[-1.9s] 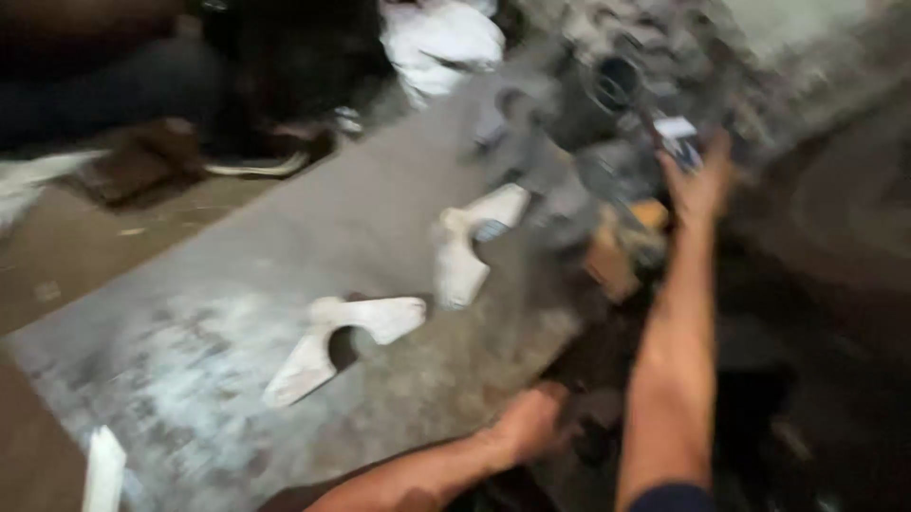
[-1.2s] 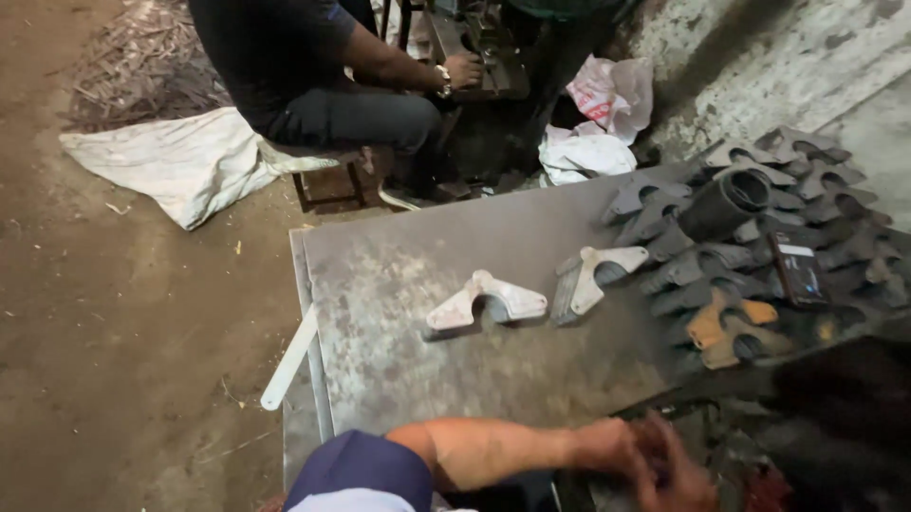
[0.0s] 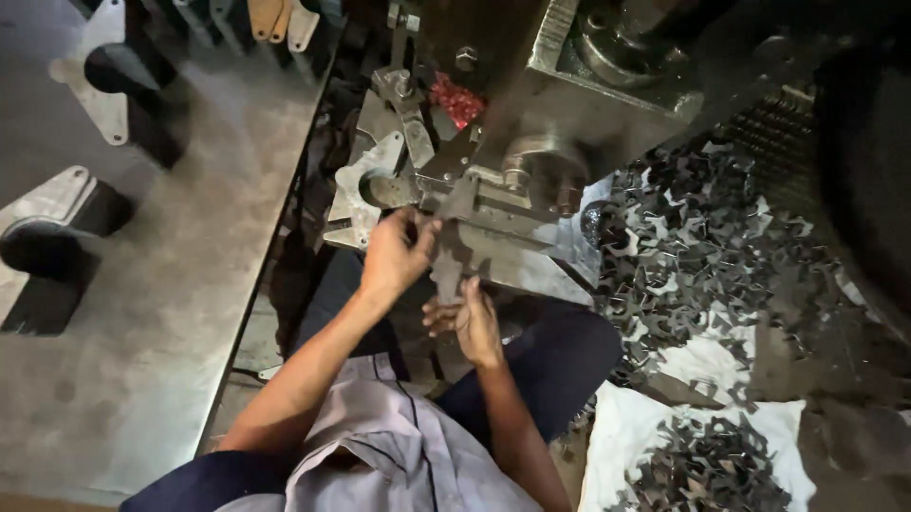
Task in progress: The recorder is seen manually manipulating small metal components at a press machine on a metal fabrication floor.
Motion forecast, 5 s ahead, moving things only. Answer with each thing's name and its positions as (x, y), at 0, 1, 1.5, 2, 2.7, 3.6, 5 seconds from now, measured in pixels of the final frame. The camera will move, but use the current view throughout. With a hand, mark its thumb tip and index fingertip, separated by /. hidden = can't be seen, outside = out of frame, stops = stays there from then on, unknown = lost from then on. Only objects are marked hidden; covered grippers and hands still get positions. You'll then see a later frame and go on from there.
notched metal plate: (453, 239) (447, 217) (456, 238) (481, 261) (488, 221) (497, 219) hidden
notched metal plate: (353, 185) (353, 185) (353, 185) (353, 185) (353, 185) (390, 184) (455, 212)
left hand: (435, 224)/(422, 227) (433, 267)/(432, 267) (439, 282)/(436, 271) (463, 254)/(469, 228) (455, 261)/(462, 254) (363, 174)/(356, 189) (444, 239)/(438, 207)
right hand: (475, 284)/(443, 289) (462, 239)/(449, 259) (476, 244)/(455, 259) (512, 266)/(492, 254) (520, 250)/(509, 238) (535, 234)/(546, 231) (517, 239)/(484, 248)

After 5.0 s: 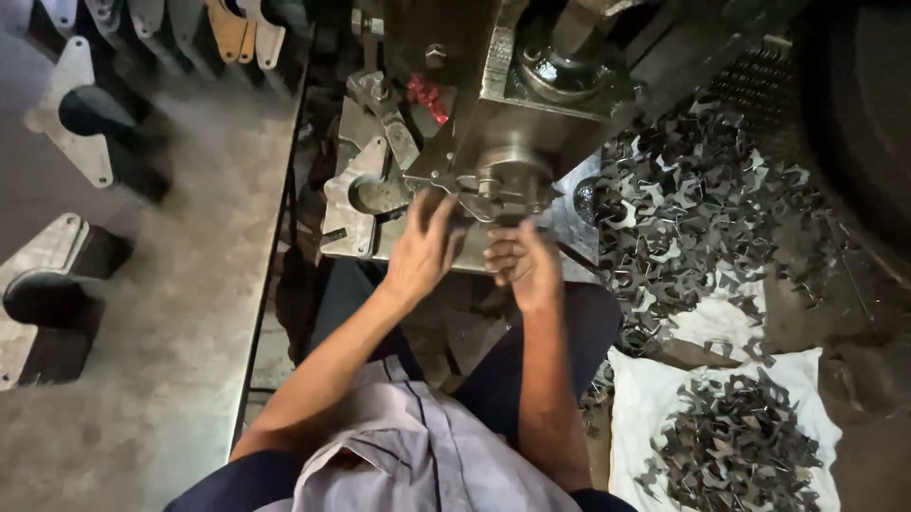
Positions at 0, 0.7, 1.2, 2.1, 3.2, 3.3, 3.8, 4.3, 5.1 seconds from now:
notched metal plate: (463, 202) (500, 219) (494, 208) hidden hidden hidden hidden hidden hidden
notched metal plate: (346, 188) (346, 188) (377, 162) (452, 214) (485, 209) (476, 218) (478, 210) (475, 208) hidden
notched metal plate: hidden hidden hidden (366, 178) (366, 178) (366, 178) (366, 178) (383, 176) (461, 217)
left hand: (453, 230)/(444, 198) (486, 250)/(496, 240) (379, 187)/(353, 169) (448, 206)/(442, 228) (471, 200)/(475, 197) (470, 195)/(474, 197) (469, 235)/(477, 229) (377, 187)/(354, 176) (455, 208)/(448, 233)
right hand: (527, 224)/(495, 236) (532, 242)/(523, 233) (520, 230)/(534, 212) (522, 247)/(501, 249) (544, 224)/(519, 205) (543, 241)/(521, 226) (524, 233)/(516, 222) (532, 227)/(555, 206) (498, 257)/(481, 255)

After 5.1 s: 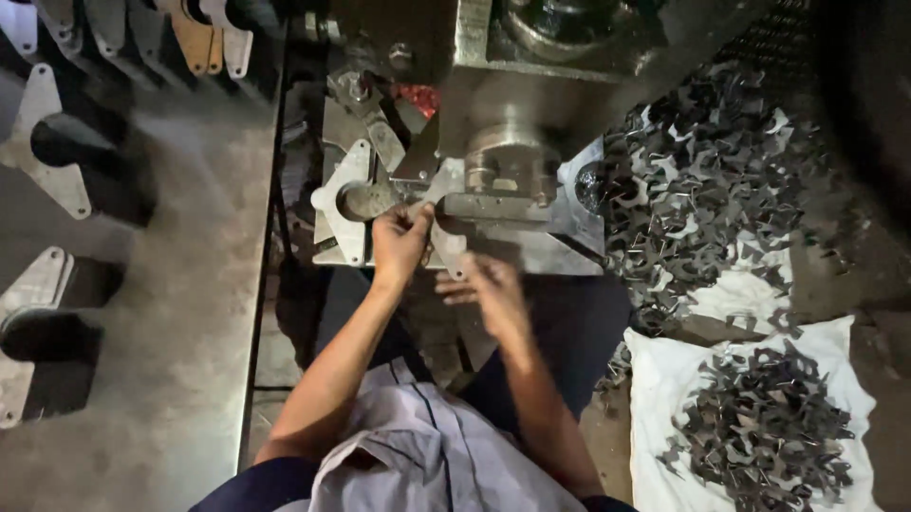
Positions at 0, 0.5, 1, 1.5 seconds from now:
left hand: (429, 205)/(425, 232) (416, 218)/(408, 230) (438, 239)/(430, 209) (437, 225)/(442, 226)
right hand: (478, 251)/(462, 250) (454, 237)/(447, 247) (499, 230)/(462, 245) (485, 248)/(474, 247)

